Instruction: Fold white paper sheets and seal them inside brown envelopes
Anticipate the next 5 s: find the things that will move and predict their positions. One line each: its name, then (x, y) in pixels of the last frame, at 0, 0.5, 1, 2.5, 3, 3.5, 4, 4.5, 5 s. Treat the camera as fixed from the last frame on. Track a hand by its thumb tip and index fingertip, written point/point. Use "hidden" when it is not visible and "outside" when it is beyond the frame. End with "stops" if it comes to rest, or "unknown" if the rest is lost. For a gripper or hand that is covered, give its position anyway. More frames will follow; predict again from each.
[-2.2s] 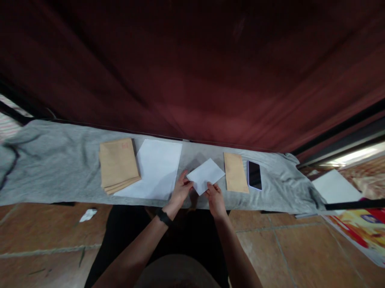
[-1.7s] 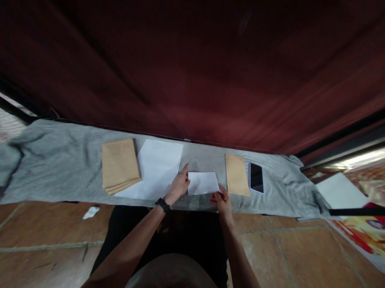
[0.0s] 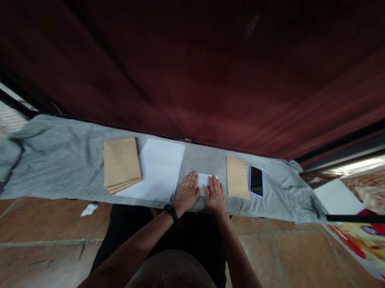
folded white paper: (204, 182) (197, 190) (195, 190) (192, 195) stops
brown envelope: (122, 161) (122, 161) (122, 161) (110, 159) (171, 172) (169, 177) (180, 178) (187, 193) (185, 194)
left hand: (198, 189)/(197, 176) (195, 190)/(193, 176) (193, 191)/(192, 178) (100, 173)/(90, 178) (166, 189)/(161, 192) (166, 190)/(162, 193) (179, 206)/(178, 182) (179, 212)/(190, 181) (178, 209)/(190, 182)
right hand: (206, 189)/(210, 178) (208, 191)/(213, 180) (202, 192)/(206, 181) (203, 192)/(206, 180) (188, 189)/(185, 182) (183, 192)/(184, 189) (195, 187)/(195, 181) (200, 196)/(198, 190) (202, 196)/(199, 190)

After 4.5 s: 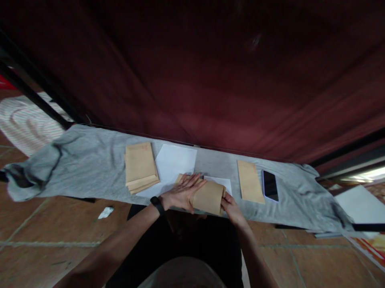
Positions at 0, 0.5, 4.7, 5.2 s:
brown envelope: (202, 194) (201, 196) (199, 202) (194, 199)
left hand: (196, 214)/(205, 183) (194, 210)/(205, 183) (195, 210)/(209, 194) (191, 206)/(204, 187)

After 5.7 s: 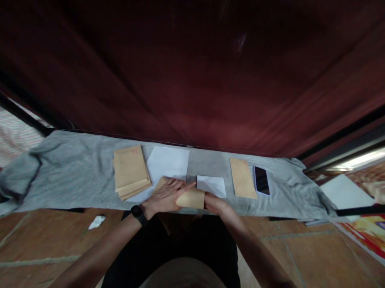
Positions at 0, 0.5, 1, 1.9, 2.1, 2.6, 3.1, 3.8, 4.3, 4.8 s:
folded white paper: (211, 186) (211, 186) (211, 187) (222, 184) (222, 183) (218, 188) (215, 187) (212, 188) (207, 184) (207, 186)
brown envelope: (182, 197) (175, 188) (177, 186) (177, 186) (177, 186) (177, 187) (177, 187) (178, 188) (182, 189) (185, 190)
left hand: (181, 206)/(195, 184) (178, 197)/(185, 174) (180, 196)/(185, 173) (181, 198)/(183, 174) (180, 198)/(183, 174) (180, 201)/(184, 175) (180, 202)/(184, 175) (181, 204)/(186, 177) (184, 204)/(190, 178) (187, 204)/(192, 178)

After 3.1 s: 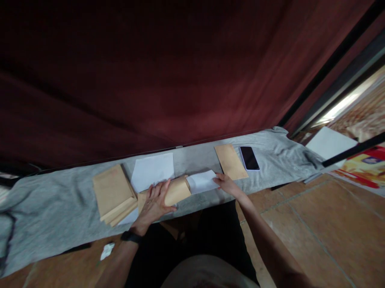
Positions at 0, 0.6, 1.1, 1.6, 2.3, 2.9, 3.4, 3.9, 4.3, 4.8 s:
folded white paper: (203, 182) (200, 183) (194, 181) (195, 183) (197, 183) hidden hidden hidden hidden hidden
brown envelope: (166, 194) (168, 194) (172, 194) (173, 194) (174, 192) (185, 174) (193, 170) (192, 172) (193, 172) (190, 173)
left hand: (174, 206)/(169, 180) (175, 208)/(172, 181) (179, 208)/(175, 181) (181, 206)/(177, 180) (181, 204)/(179, 180) (186, 191)/(173, 174) (201, 185)/(199, 184) (195, 185)/(192, 184) (192, 186)/(191, 184) (186, 189)/(181, 181)
right hand: (213, 181)/(213, 183) (209, 181)/(208, 186) (196, 189)/(194, 193) (194, 190)/(193, 194) (197, 190)/(200, 184) (206, 183)/(206, 184) (206, 185)/(207, 184) (202, 185)/(204, 188) (202, 186)/(201, 191) (209, 190)/(204, 188)

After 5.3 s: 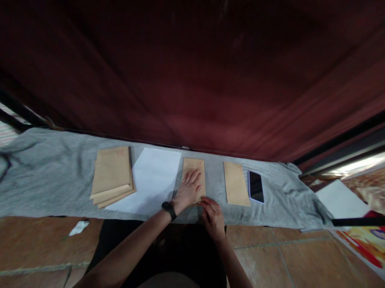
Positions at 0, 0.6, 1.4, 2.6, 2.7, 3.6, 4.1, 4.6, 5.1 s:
left hand: (199, 186)/(201, 175) (202, 174)/(204, 164) (203, 189)/(206, 178) (203, 184)/(205, 174) (203, 182)/(205, 171) (201, 190)/(203, 179) (196, 208)/(199, 194) (192, 212)/(196, 203) (186, 209)/(195, 203)

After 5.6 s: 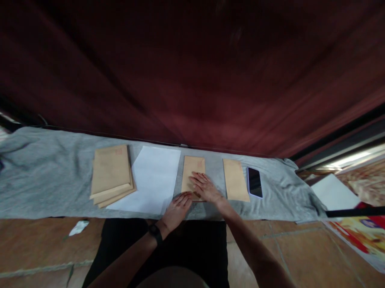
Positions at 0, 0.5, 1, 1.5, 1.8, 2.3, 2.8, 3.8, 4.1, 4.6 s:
left hand: (187, 205)/(195, 201) (184, 204)/(193, 199) (185, 205)/(193, 200) (187, 205)/(194, 201) (188, 205)/(195, 200) (189, 205)/(193, 203) (189, 206)/(193, 204) (188, 202)/(192, 201) (188, 207)/(194, 199) (191, 213)/(192, 199)
right hand: (195, 187)/(189, 179) (194, 169)/(191, 161) (187, 181)/(182, 174) (192, 185)/(186, 179) (195, 170)/(195, 161) (189, 192)/(182, 186) (195, 207)/(190, 198) (194, 213)/(191, 201) (192, 214)/(191, 200) (200, 211)/(198, 198)

